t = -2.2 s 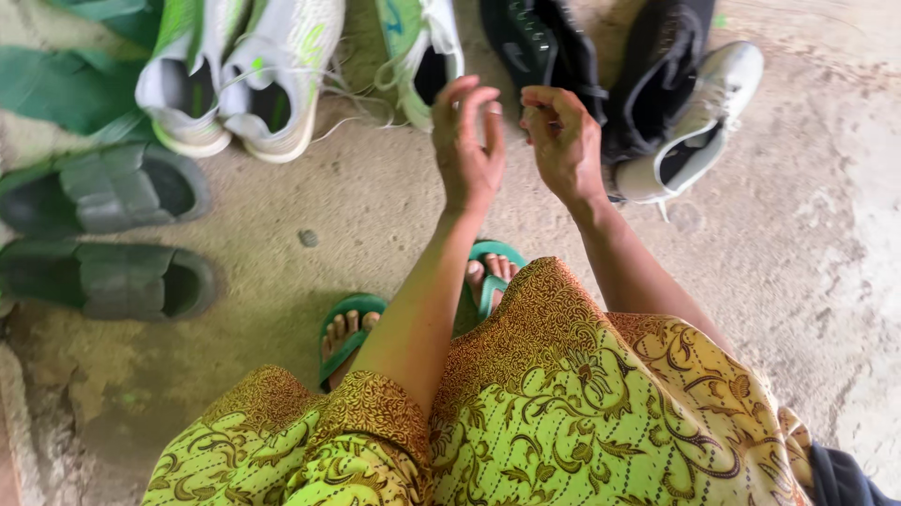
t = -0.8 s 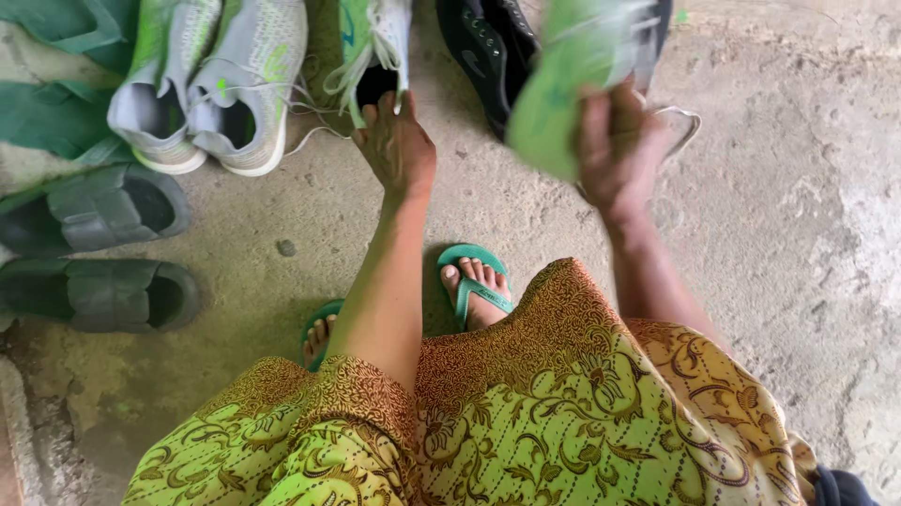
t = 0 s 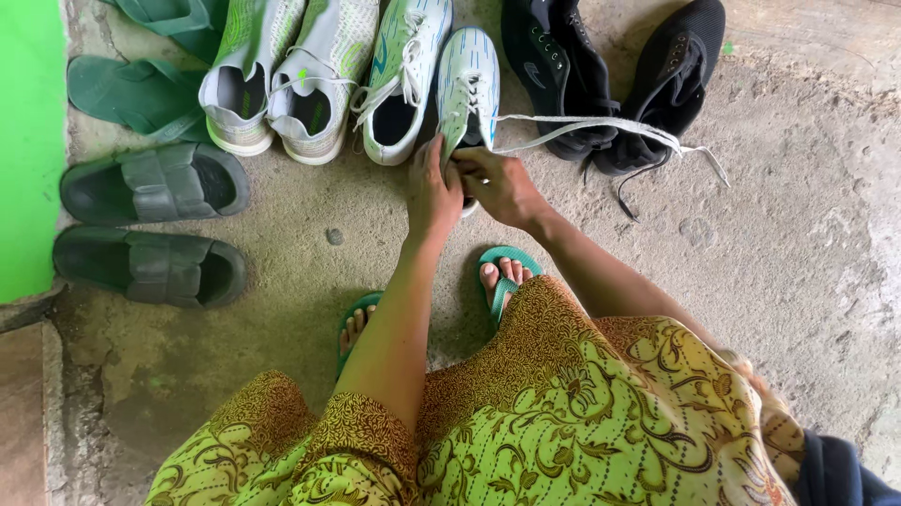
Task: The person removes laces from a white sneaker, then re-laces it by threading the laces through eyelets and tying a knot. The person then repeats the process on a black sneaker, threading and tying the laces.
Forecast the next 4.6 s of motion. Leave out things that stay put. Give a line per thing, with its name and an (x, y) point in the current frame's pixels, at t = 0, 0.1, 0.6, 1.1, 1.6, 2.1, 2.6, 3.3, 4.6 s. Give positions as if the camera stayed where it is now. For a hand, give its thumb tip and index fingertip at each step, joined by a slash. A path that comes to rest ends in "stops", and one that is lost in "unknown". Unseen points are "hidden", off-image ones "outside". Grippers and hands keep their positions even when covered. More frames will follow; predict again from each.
white shoelace: (584, 126) (584, 126) (561, 84) (572, 103) (530, 121) (512, 150) (492, 150) (547, 136) (538, 143)
left hand: (449, 164)/(438, 132) (449, 175)/(432, 134) (442, 161)/(434, 133) (449, 151)/(440, 144) (445, 142)/(449, 136) (492, 173)/(495, 163) (455, 151)/(449, 130) (458, 151)/(453, 142) (457, 144)/(455, 140)
right hand: (466, 170)/(459, 158) (496, 150)/(488, 144) (546, 82)/(544, 69) outside/(748, 63) (498, 134)/(492, 138) (508, 165)/(501, 170) (505, 123)/(499, 114) (480, 134)/(469, 134) (477, 139)/(482, 136)

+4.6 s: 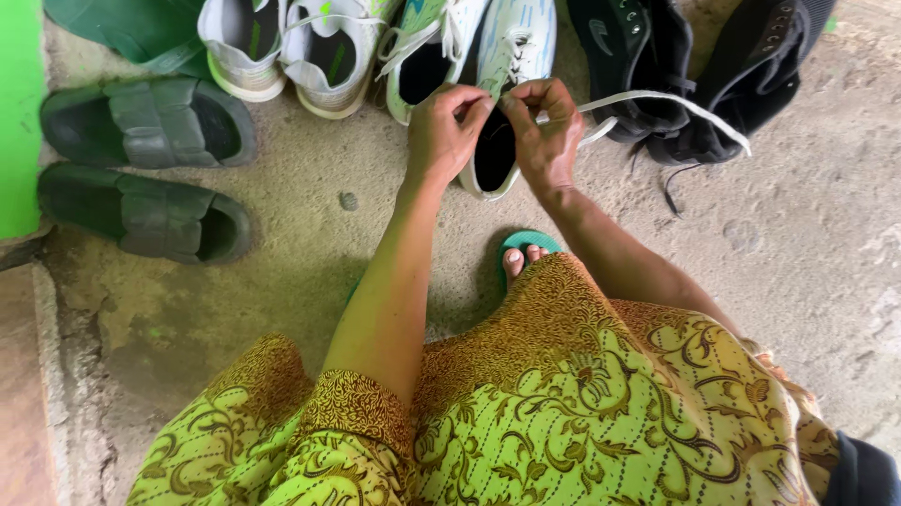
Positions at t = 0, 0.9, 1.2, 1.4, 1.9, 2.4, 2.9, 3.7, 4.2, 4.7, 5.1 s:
white sneaker with blue stripes: (508, 87) (501, 95) (506, 85) (510, 77) (501, 88) (492, 82) (505, 89) (507, 98) (507, 98) (511, 89) (518, 68)
white shoelace: (577, 110) (524, 60) (528, 61) (504, 73) (495, 21) (411, 28) (409, 33) (468, 10) (473, 23) (461, 24) (458, 40)
left hand: (487, 101)/(485, 96) outside/(493, 12) (499, 73)/(490, 45) (494, 95)/(488, 77) (463, 38)/(477, 46) outside (493, 70)/(504, 41) outside outside (490, 65)/(498, 58) (496, 89)/(498, 91)
right hand: (510, 98)/(516, 95) (500, 83)/(509, 44) outside/(533, 23) outside (542, 4)/outside (493, 51)/(499, 59) (508, 39)/(500, 21) (515, 32)/outside (501, 51)/(502, 45) (523, 57)/(529, 57) (509, 121)/(521, 111)

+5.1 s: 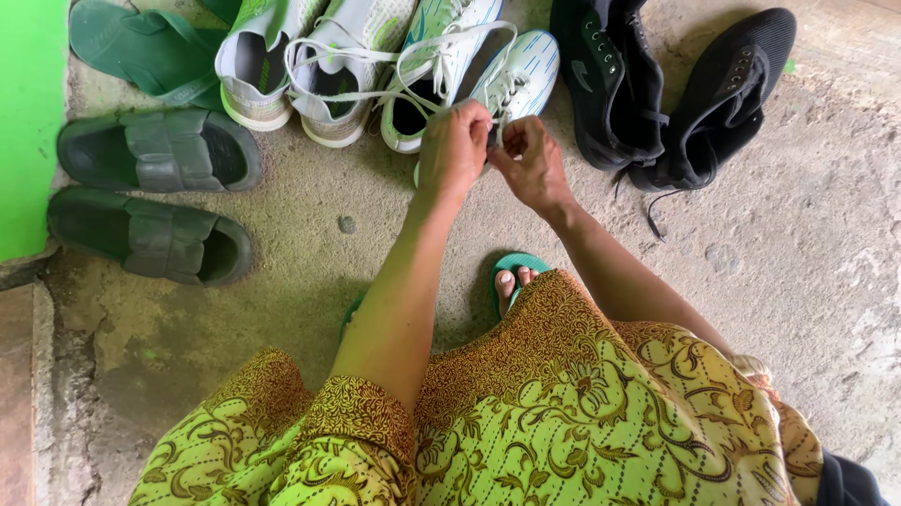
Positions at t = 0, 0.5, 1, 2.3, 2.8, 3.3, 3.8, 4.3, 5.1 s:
white sneaker with blue stripes: (504, 101) (499, 106) (500, 105) (499, 103) (498, 103) (501, 106) (503, 103) (439, 158) (511, 108)
white shoelace: (450, 77) (458, 89) (455, 91) (458, 89) (456, 92) (487, 92) (537, 124) (583, 92) (564, 107)
left hand: (484, 120)/(486, 122) (493, 134)/(493, 137) (482, 139)/(491, 119) (487, 140)/(491, 134) (488, 135)/(490, 130) (501, 131)/(495, 112) (519, 133)/(513, 129) (594, 61)/(609, 51) (486, 129)/(475, 122)
right hand: (497, 149)/(508, 140) (497, 156)/(506, 140) (511, 136)/(508, 130) (510, 138)/(510, 134) (509, 135)/(509, 132) (559, 104)/(549, 105) (613, 28)/(607, 33) (556, 98)/(551, 118) (671, 24)/(641, 22)

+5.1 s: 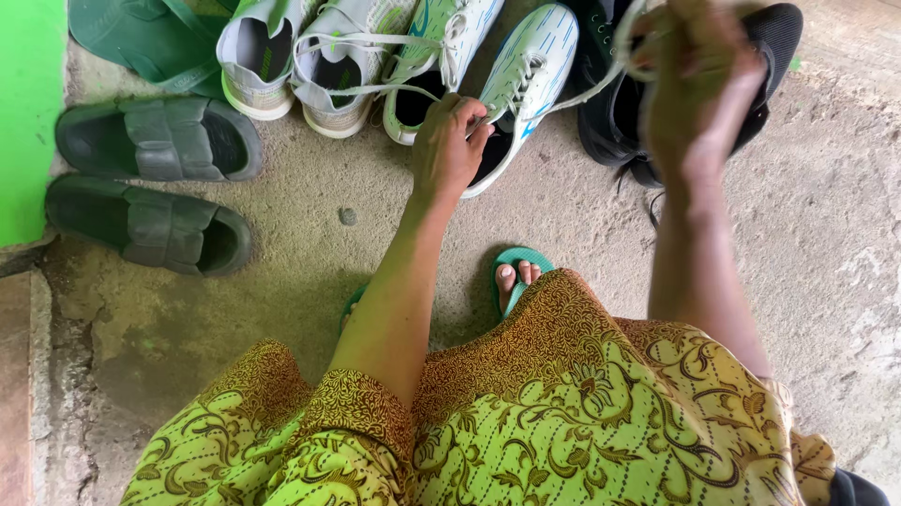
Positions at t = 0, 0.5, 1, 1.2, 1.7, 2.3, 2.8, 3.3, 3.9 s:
white sneaker with blue stripes: (517, 101) (519, 104) (520, 105) (522, 105) (519, 104) (515, 120) stops
white shoelace: (570, 101) (484, 115) (484, 118) (486, 119) (477, 99) (485, 119) (477, 93) (527, 116) (529, 101)
left hand: (490, 122)/(479, 115) (479, 132)/(482, 130) (477, 133)/(481, 133) (476, 131)/(481, 132) (469, 78)/(473, 81) (440, 55)/(449, 110) (445, 36)/(473, 42) (553, 12)/(558, 63) (512, 103)/(514, 108)
right hand: (683, 17)/(652, 14) (506, 127)/(503, 125) (501, 132)/(508, 125) (498, 134)/(506, 129) (487, 138)/(506, 106) (529, 91)/(511, 105) (490, 134)/(494, 124) (589, 64)/(537, 86) (554, 83)/(540, 106)

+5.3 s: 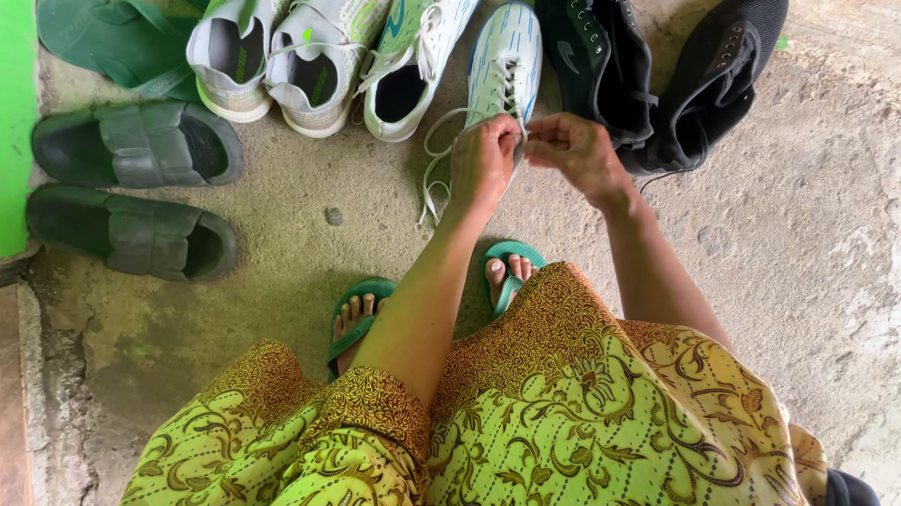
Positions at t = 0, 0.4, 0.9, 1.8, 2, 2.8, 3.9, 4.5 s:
white shoelace: (507, 115) (511, 115) (603, 88) (567, 97) (558, 95) (511, 102) (494, 105) (510, 115)
left hand: (515, 133)/(515, 133) (510, 134)/(514, 130) (549, 128)/(549, 114) (500, 143)/(486, 122) (506, 153)/(500, 165) (421, 13)/(404, 20) (517, 118)/(515, 120) (510, 95)/(520, 91)
right hand: (529, 144)/(528, 131) (538, 132)/(535, 132) (756, 4)/(740, 16) (644, 28)/(617, 49) (653, 23)/(629, 43) (583, 93)/(573, 96) (495, 86)/(483, 63) (550, 104)/(543, 112)

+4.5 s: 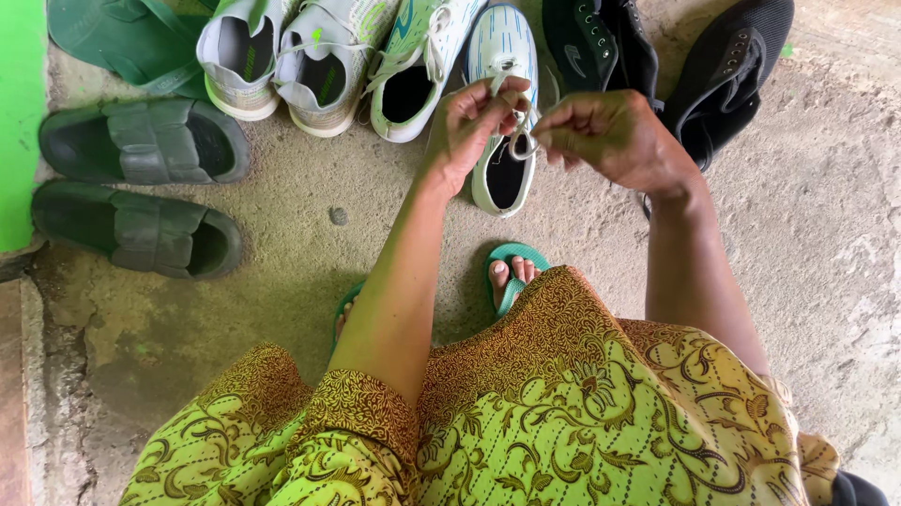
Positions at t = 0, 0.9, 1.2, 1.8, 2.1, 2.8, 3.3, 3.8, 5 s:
white shoelace: (515, 119) (522, 86) (514, 101) (516, 120) (508, 122) (508, 118) (509, 93) (511, 86) (520, 94)
left hand: (516, 99)/(525, 96) (512, 94)/(517, 82) (456, 78)/(472, 83) (338, 67)/(307, 53) (486, 119)/(484, 114) (483, 97)/(498, 93) (497, 84)/(504, 87) (514, 110)/(519, 107) (506, 94)/(514, 82)
right hand: (555, 109)/(548, 116) (542, 82)/(542, 72) (583, 89)/(580, 89) (715, 36)/(718, 34) (547, 120)/(545, 112) (554, 115)/(543, 114) (533, 84)/(530, 85) (516, 89)/(513, 79) (524, 99)/(518, 92)

